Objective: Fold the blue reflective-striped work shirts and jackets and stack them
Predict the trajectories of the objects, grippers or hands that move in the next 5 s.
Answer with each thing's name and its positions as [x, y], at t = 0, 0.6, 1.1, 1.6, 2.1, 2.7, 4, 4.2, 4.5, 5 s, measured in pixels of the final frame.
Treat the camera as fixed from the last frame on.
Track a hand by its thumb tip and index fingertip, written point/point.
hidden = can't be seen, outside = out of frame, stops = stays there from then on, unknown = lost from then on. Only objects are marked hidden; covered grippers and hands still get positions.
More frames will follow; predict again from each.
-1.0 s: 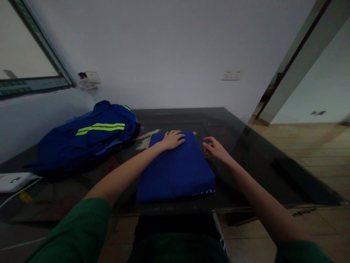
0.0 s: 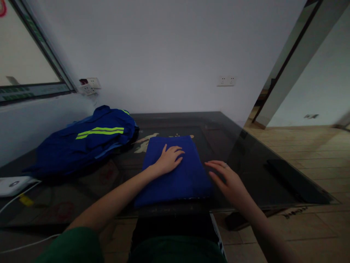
folded blue work shirt: [174, 171] [172, 166] [172, 166] [172, 166] [174, 166] [176, 166] [175, 166] [174, 167] [174, 167] [179, 165]
left hand: [181, 159]/[185, 154] [157, 187]/[163, 173] [145, 149]/[148, 148] [152, 141]/[153, 144] [152, 143]/[151, 146] [152, 143]/[149, 140] unknown
right hand: [207, 175]/[200, 166] [191, 184]/[191, 169] [197, 145]/[194, 143] [188, 139]/[189, 141] [189, 140]/[191, 141] [194, 141]/[197, 134] [198, 150]/[198, 147] [199, 162]/[202, 163] [198, 164]/[199, 161] [205, 161]/[206, 160]

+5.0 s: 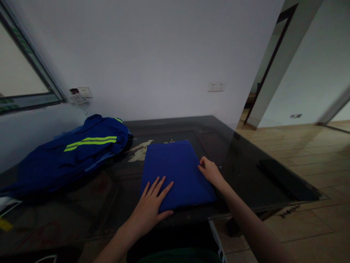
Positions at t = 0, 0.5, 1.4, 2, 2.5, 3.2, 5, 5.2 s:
folded blue work shirt: [174, 172] [200, 164] [230, 143] [237, 141] stops
dark blue short-sleeved shirt with reflective stripes: [74, 153] [74, 153] [74, 153] [74, 153] [74, 153] [81, 150] [164, 193] [162, 196]
left hand: [169, 212]/[173, 183] [185, 202]/[201, 190] [231, 162]/[233, 154] [233, 162]/[234, 155] [130, 150]/[133, 143] [75, 136]/[77, 134] [159, 150]/[161, 150] [157, 148]/[157, 152]
right hand: [200, 166]/[201, 165] [222, 153]/[222, 152] [251, 136]/[249, 135] [230, 138]/[233, 133] unknown

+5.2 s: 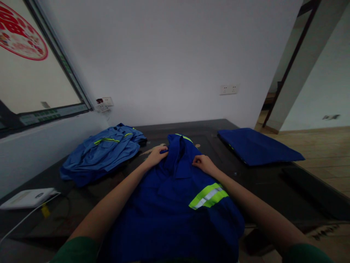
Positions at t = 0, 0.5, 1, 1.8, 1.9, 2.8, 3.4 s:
dark blue short-sleeved shirt with reflective stripes: [175, 199] [171, 194] [173, 202] [175, 201] [175, 201] [169, 205] [163, 221]
left hand: [170, 152]/[169, 155] [138, 148]/[135, 149] [154, 169]/[159, 158] [154, 173]/[162, 166] [158, 168]/[163, 164] unknown
right hand: [193, 164]/[194, 164] [224, 137]/[224, 138] [209, 155]/[208, 150] [209, 158]/[207, 153] [206, 160]/[202, 155] [200, 157]/[201, 160] [197, 168]/[204, 170]

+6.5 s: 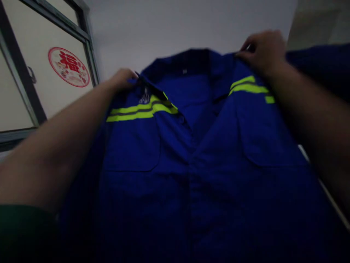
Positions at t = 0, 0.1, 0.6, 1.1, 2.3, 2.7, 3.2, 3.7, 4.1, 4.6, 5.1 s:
dark blue short-sleeved shirt with reflective stripes: [191, 175] [189, 187] [202, 216] [206, 213] [203, 210] [200, 208] [199, 205] [194, 210] [192, 211] stops
left hand: [138, 82]/[134, 85] [148, 101]/[145, 104] [169, 140]/[170, 140] [184, 157]/[188, 155] [186, 152]/[189, 153] [191, 151]/[190, 152] [174, 147]/[174, 144] [163, 150]/[164, 150] [159, 147]/[160, 150] [172, 154]/[171, 151] [172, 153]/[169, 149]

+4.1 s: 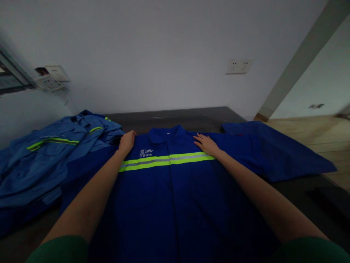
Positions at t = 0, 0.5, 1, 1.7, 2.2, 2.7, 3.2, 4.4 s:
dark blue short-sleeved shirt with reflective stripes: [173, 195] [174, 194] [173, 196] [174, 215] [172, 197] [173, 226] [172, 214] [174, 216]
left hand: [135, 135]/[136, 136] [151, 143]/[149, 138] [151, 144]/[148, 138] [120, 188]/[122, 173] [123, 168]/[125, 159] outside/[150, 255] outside outside
right hand: [194, 142]/[193, 137] [184, 140]/[185, 134] [186, 137]/[186, 133] [175, 215]/[170, 190] [173, 185]/[169, 169] outside/[189, 255] outside outside

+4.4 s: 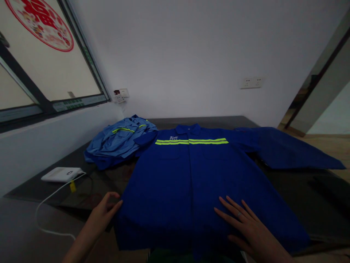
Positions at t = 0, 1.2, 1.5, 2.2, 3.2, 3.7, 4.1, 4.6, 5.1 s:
left hand: [124, 200]/[120, 198] [143, 136]/[138, 139] [140, 131]/[138, 131] [138, 128]/[137, 129] [154, 142]/[155, 138] [141, 143]/[140, 136] [134, 145]/[135, 142] [134, 147]/[133, 143] [143, 151]/[144, 146]
right hand: [229, 232]/[214, 211] [178, 150]/[176, 146] [174, 138]/[175, 133] unknown

